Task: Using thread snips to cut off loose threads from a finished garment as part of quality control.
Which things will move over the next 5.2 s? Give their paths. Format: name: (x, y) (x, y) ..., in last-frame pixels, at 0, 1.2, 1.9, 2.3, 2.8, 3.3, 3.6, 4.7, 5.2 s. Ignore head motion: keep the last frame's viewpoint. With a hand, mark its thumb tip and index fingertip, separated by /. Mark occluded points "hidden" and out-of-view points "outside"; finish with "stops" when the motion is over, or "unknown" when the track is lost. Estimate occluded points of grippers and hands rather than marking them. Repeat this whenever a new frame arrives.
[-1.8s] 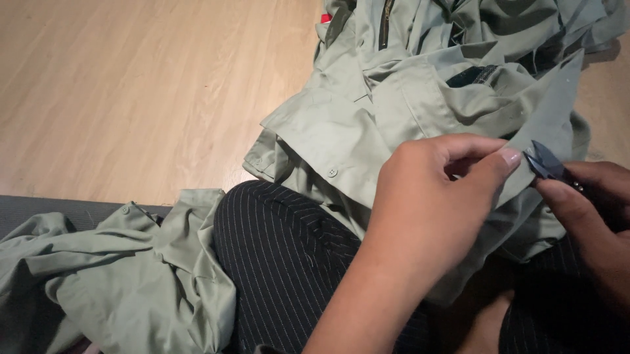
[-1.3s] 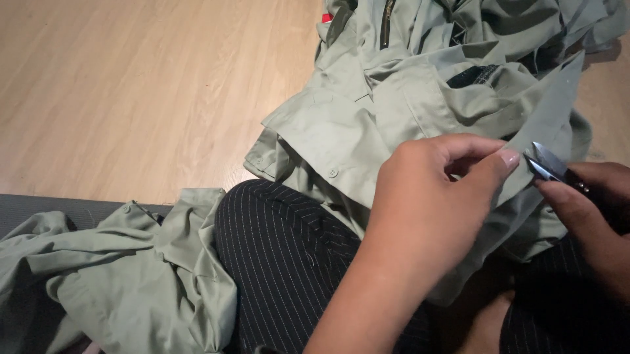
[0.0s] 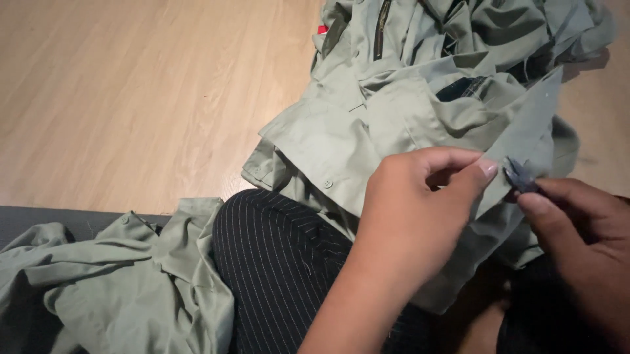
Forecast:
black thread snips: (523, 181) (558, 166) (626, 102) (592, 138) (549, 184) (534, 182) (526, 175) (481, 129) (525, 137)
sage green shirt with dark trim: (453, 152) (455, 154) (450, 171) (446, 166) (442, 163) (438, 165) (439, 164) (440, 179) (445, 174)
left hand: (489, 164)/(496, 167) (512, 191)/(517, 179) (512, 232)/(512, 236) (510, 185)/(531, 191) (477, 179)/(486, 187) (496, 179)/(515, 186) (487, 180)/(505, 178) (417, 146)/(422, 144) (442, 146)/(452, 156)
right hand: (528, 198)/(513, 193) (520, 169)/(527, 213) (613, 116)/(619, 149) unknown

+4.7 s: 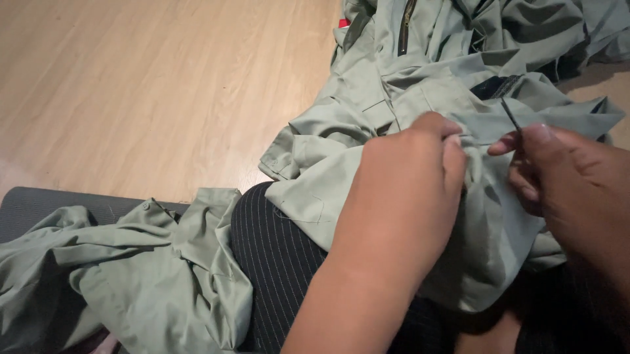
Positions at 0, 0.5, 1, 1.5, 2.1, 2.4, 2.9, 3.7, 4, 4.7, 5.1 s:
black thread snips: (516, 128) (563, 138) (563, 119) (584, 117) (605, 116) (550, 156) (538, 170) (569, 185) outside (503, 201) (587, 165)
sage green shirt with dark trim: (472, 177) (477, 173) (470, 176) (466, 174) (459, 182) (454, 178) (464, 181) (466, 172) (464, 188) (475, 191) (433, 200)
left hand: (452, 143)/(454, 141) (482, 143)/(488, 154) (492, 163)/(488, 164) (461, 170)/(463, 170) (370, 187)/(370, 149) (336, 162)/(339, 142) (536, 274)/(529, 238) (509, 198)/(509, 193) (508, 293)/(524, 278) (449, 146)/(415, 123) (257, 163)/(242, 111)
right hand: (535, 120)/(493, 156) (506, 149)/(516, 133) (522, 139)/(528, 151) (629, 238)/(605, 237) (576, 125)/(549, 167) (529, 154)/(504, 209) (497, 173)/(530, 208) (525, 195)/(523, 211) (572, 154)/(584, 164) (472, 216)/(455, 191) (550, 172)/(527, 157)

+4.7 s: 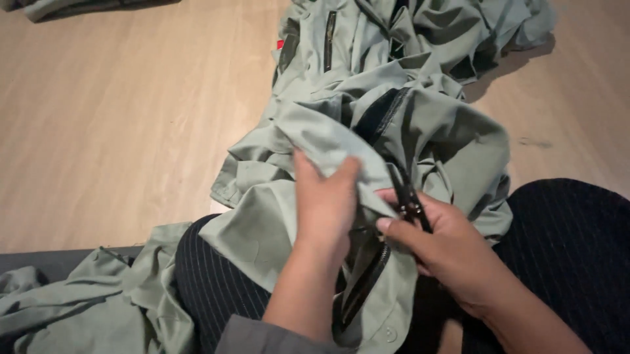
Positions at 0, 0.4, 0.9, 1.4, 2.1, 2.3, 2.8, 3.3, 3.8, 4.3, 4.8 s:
black thread snips: (411, 202) (474, 157) (429, 189) (435, 191) (504, 144) (540, 151) (421, 206) (438, 205) (398, 137) (480, 106) (469, 93)
sage green shirt with dark trim: (384, 197) (346, 211) (374, 210) (374, 205) (365, 195) (365, 193) (361, 200) (358, 200) (354, 203) (353, 199) (366, 185)
left hand: (349, 159)/(324, 140) (173, 202)/(153, 154) (361, 214)/(351, 211) (321, 177)/(287, 193) (270, 177)/(247, 175) (260, 173)/(240, 171) (282, 168)/(238, 180) (249, 188)/(226, 170) (267, 202)/(249, 172) (239, 191)/(222, 169) (386, 150)/(378, 117)
right hand: (384, 221)/(371, 197) (446, 169)/(427, 156) (414, 197)/(403, 190) (426, 205)/(422, 187) (465, 152)/(480, 121) (503, 139)/(501, 132) (408, 224)/(404, 218) (414, 224)/(411, 228) (363, 143)/(379, 145) (439, 116)/(442, 125) (449, 98)/(457, 121)

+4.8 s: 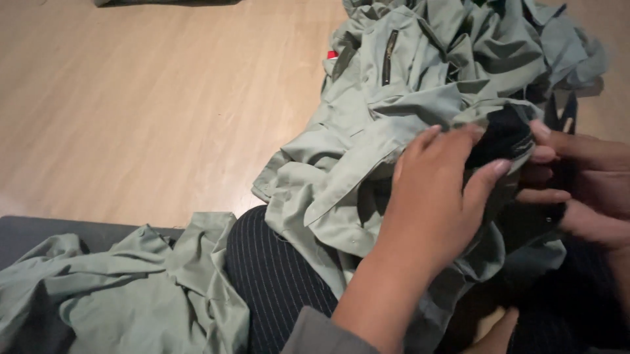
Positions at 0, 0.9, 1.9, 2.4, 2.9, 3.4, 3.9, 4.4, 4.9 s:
black thread snips: (559, 123) (518, 210) (497, 181) (496, 177) (494, 178) (503, 180) (513, 183) (506, 175) (508, 174)
sage green shirt with dark trim: (443, 197) (449, 213) (433, 205) (434, 206) (434, 207) (437, 208) stops
left hand: (496, 163)/(477, 133) (434, 163)/(426, 166) (472, 178)/(476, 161) (472, 181)/(476, 163) (469, 181)/(472, 165) (472, 182)/(452, 161) (490, 176)/(479, 167) (488, 176)/(477, 170) (489, 174)/(483, 176)
right hand: (536, 125)/(542, 148) (517, 173)/(473, 201) (496, 190)/(480, 215) (500, 188)/(481, 219) (497, 190)/(483, 222) (510, 186)/(491, 208) (505, 191)/(502, 208) (508, 188)/(503, 238) (502, 184)/(507, 236)

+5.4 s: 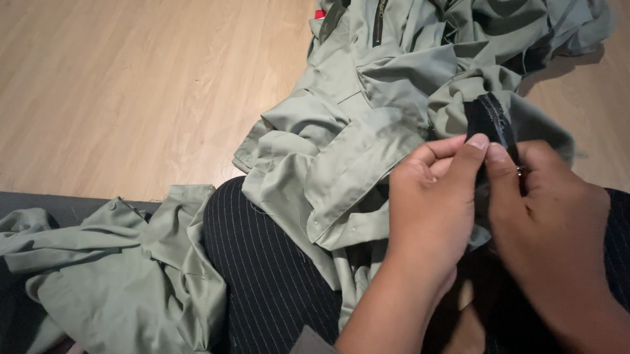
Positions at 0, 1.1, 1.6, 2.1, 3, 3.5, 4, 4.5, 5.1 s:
black thread snips: (510, 146) (473, 185) (487, 175) (480, 169) (483, 164) (494, 162) (516, 178) (527, 170) (555, 162)
left hand: (480, 138)/(473, 141) (449, 155)/(442, 156) (456, 147)/(449, 152) (460, 145)/(454, 150) (465, 150)/(458, 154) (462, 148)/(456, 152) (482, 154)/(472, 159) (476, 148)/(468, 148) (509, 170)/(494, 158)
right hand: (496, 149)/(507, 185) (466, 189)/(473, 185) (478, 182)/(478, 173) (478, 181)/(474, 175) (480, 175)/(477, 178) (493, 173)/(482, 177) (487, 165)/(485, 172) (499, 168)/(500, 187) (512, 159)/(518, 177)

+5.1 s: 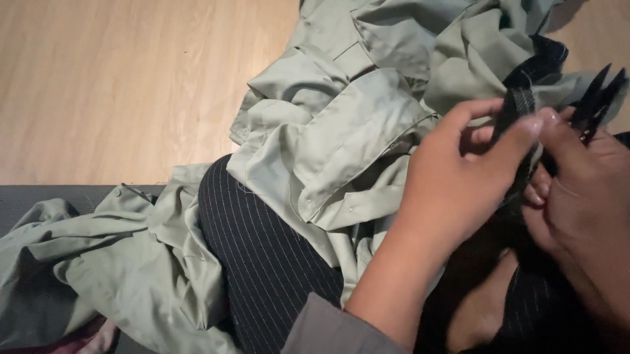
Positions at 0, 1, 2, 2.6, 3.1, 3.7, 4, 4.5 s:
black thread snips: (596, 106) (554, 137) (614, 111) (601, 117) (509, 122) (606, 110) (591, 112) (585, 114)
left hand: (526, 126)/(512, 109) (464, 104)/(460, 106) (526, 138)/(530, 112) (481, 107)/(489, 108) (459, 100)/(470, 98) (488, 117)/(480, 111) (470, 110)/(469, 118) (447, 137)/(460, 134)
right hand: (538, 108)/(544, 131) (497, 140)/(511, 165) (549, 110)/(554, 109) (626, 95)/(540, 122) (517, 137)/(492, 160) (615, 106)/(572, 125) (605, 107)/(559, 129) (598, 110)/(552, 133)

